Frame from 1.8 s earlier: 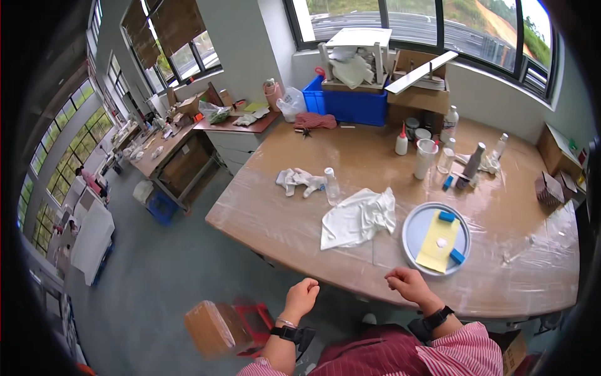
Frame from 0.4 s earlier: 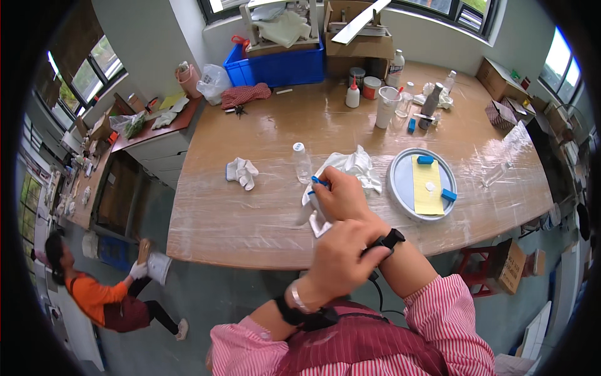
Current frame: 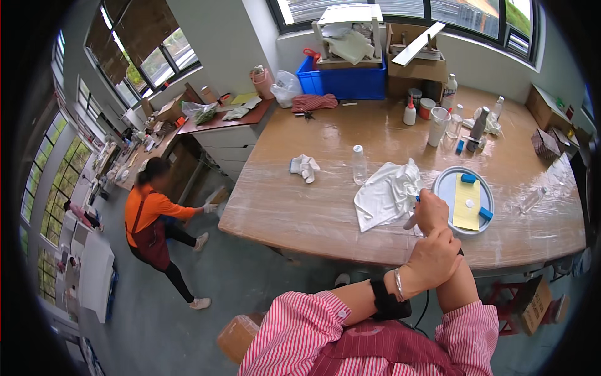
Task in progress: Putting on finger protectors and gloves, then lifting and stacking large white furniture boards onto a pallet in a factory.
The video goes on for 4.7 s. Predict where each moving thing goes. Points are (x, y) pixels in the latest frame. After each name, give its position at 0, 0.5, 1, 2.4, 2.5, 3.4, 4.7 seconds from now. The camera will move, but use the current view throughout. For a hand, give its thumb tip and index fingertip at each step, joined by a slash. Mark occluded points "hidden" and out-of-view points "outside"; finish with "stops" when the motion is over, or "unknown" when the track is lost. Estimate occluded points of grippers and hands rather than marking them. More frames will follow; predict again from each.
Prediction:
white work glove with blue cuff: (413, 216) (409, 201) hidden (421, 186) (415, 185) (358, 147) (404, 134)
left hand: (460, 258)/(455, 248) (442, 253)/(436, 248) (458, 257)/(458, 251) (415, 198)/(413, 194) (403, 191)/(403, 193) (360, 167)/(360, 160) (284, 143)/(282, 139)
right hand: (418, 203)/(422, 202) (401, 219)/(402, 216) (396, 225)/(399, 223) (413, 200)/(415, 198) (408, 198)/(410, 196) (363, 168)/(365, 165) (394, 120)/(399, 117)

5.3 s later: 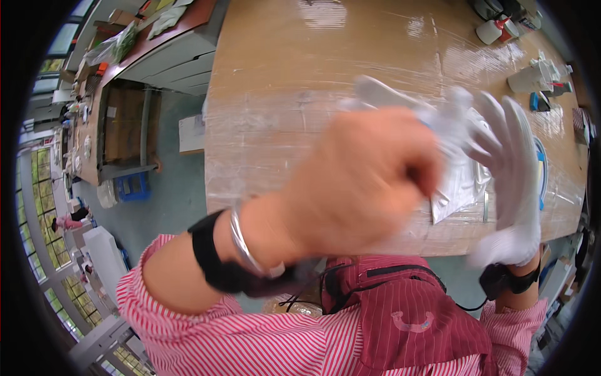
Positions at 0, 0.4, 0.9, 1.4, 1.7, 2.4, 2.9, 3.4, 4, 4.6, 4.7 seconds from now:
white work glove with blue cuff: (512, 174) (545, 280) (506, 352) (496, 355) (493, 355) (493, 354) (496, 352) (499, 346) stops
white work glove with blue cuff: (423, 108) (523, 274) (494, 345) (485, 348) (483, 348) (483, 346) (485, 345) (488, 341) stops
left hand: (393, 183)/(406, 193) (333, 322)/(336, 307) (342, 361)/(351, 351) (373, 338)/(368, 336) (372, 338)/(363, 339) (349, 320)/(346, 323) outside (348, 356)/(345, 361) (350, 369)/(343, 371) (332, 351)/(323, 348) (339, 352)/(327, 347)
right hand: (481, 228)/(505, 101) (526, 262)/(534, 241) (504, 339)/(514, 329) (493, 344)/(502, 335) (491, 344)/(501, 336) (489, 343)/(499, 334) (491, 342)/(501, 332) (494, 337)/(503, 326) stops

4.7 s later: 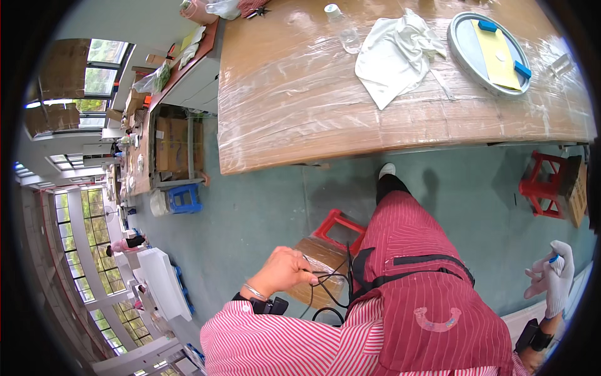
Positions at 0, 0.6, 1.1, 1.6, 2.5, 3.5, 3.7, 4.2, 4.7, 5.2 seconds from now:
white work glove with blue cuff: (560, 279) (472, 233) (436, 232) (486, 194) (485, 228) (493, 228) (492, 227) (489, 226) (480, 203) (462, 171)
white work glove with blue cuff: (539, 276) (456, 270) (436, 268) (465, 227) (463, 257) (470, 256) (469, 256) (468, 254) (466, 230) (452, 201)
left hand: (317, 281)/(304, 275) (364, 245)/(361, 238) (326, 335)/(337, 332) (319, 314)/(322, 312) (339, 299)/(338, 299) (347, 291)/(351, 290) (351, 281)/(355, 280) (343, 269)/(342, 271) (351, 285)/(349, 285) (337, 325)/(346, 317)
right hand: (548, 269)/(554, 246) (429, 263)/(424, 229) (401, 265)/(401, 255) (450, 172)/(456, 192) (442, 248)/(447, 245) (450, 239)/(456, 236) (449, 235)/(454, 231) (448, 232)/(454, 229) (440, 207)/(449, 207) (425, 184)/(432, 184)

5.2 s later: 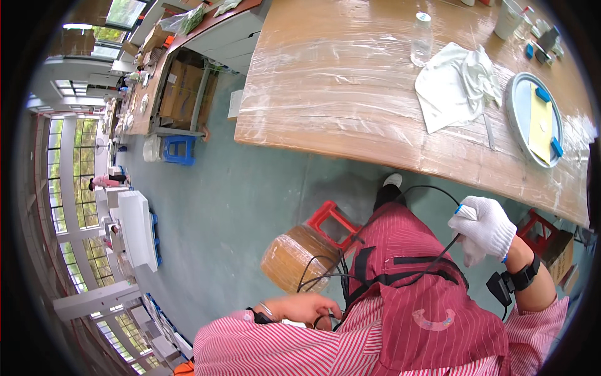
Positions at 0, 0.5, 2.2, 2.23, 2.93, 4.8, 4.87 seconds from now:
white work glove with blue cuff: (488, 226) (478, 195) (404, 248) (399, 255) (510, 172) hidden hidden
white work glove with blue cuff: (471, 248) (458, 218) (367, 263) (365, 276) (488, 184) hidden hidden
left hand: (329, 331)/(336, 322) (316, 275)/(316, 271) (310, 260)/(308, 258) (303, 256)/(302, 254) (400, 231)/(400, 218) unknown
right hand: (454, 225)/(459, 226) (443, 197)/(446, 196) (356, 274)/(366, 273) (355, 281)/(366, 278) (474, 189)/(468, 177) unknown

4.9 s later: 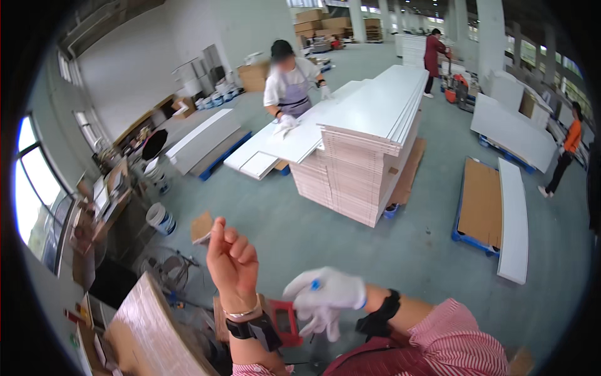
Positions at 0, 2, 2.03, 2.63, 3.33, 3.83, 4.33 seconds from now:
white work glove with blue cuff: (333, 289) (314, 164) (316, 168) (293, 144) (316, 175) (307, 183) (306, 183)
white work glove with blue cuff: (319, 318) (308, 165) (309, 167) (291, 140) (260, 153) (260, 158) (259, 162)
large white furniture board: (305, 127) (305, 127) (305, 127) (305, 127) (317, 122) (324, 128) (315, 128)
left hand: (218, 224)/(223, 219) (303, 176)/(306, 179) (304, 175)/(309, 178) (295, 138)/(302, 136) (270, 150)/(266, 149) (271, 151)/(269, 160) (266, 157)/(264, 162)
right hand: (306, 298)/(294, 295) (301, 166)/(300, 169) (301, 172)/(301, 174) (281, 147)/(285, 150) (307, 166)/(312, 172) (303, 172)/(304, 179) (302, 172)/(302, 180)

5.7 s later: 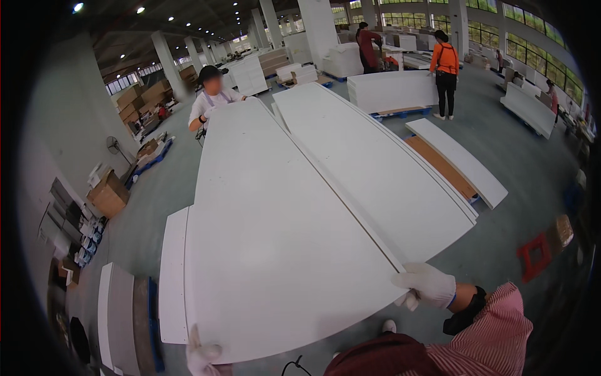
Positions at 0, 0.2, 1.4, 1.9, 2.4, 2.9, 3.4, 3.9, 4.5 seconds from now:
white work glove with blue cuff: (427, 284) (427, 280) (462, 224) (472, 223) (484, 232) (479, 232) (476, 222) (488, 222) (489, 224)
white work glove with blue cuff: (201, 355) (181, 348) (313, 297) (321, 307) (333, 304) (351, 303) (362, 304) (366, 306) (365, 308)
large white furniture board: (272, 230) (274, 214) (348, 177) (372, 181) (389, 183) (385, 170) (374, 165) (368, 168) (372, 173)
left hand: (211, 346)/(208, 315) (189, 339)/(194, 292) (316, 266)/(307, 249) (332, 286)/(323, 276) (346, 295)/(334, 288) (367, 282)/(345, 277) (386, 299)/(365, 269) (386, 294)/(365, 269) (385, 293)/(365, 270)
right hand: (395, 277)/(391, 289) (396, 267)/(391, 283) (440, 215)/(439, 231) (453, 223)/(461, 230) (473, 229)/(472, 214) (470, 221)/(469, 213) (467, 207)/(462, 203) (467, 234)/(466, 203) (470, 232)/(467, 208)

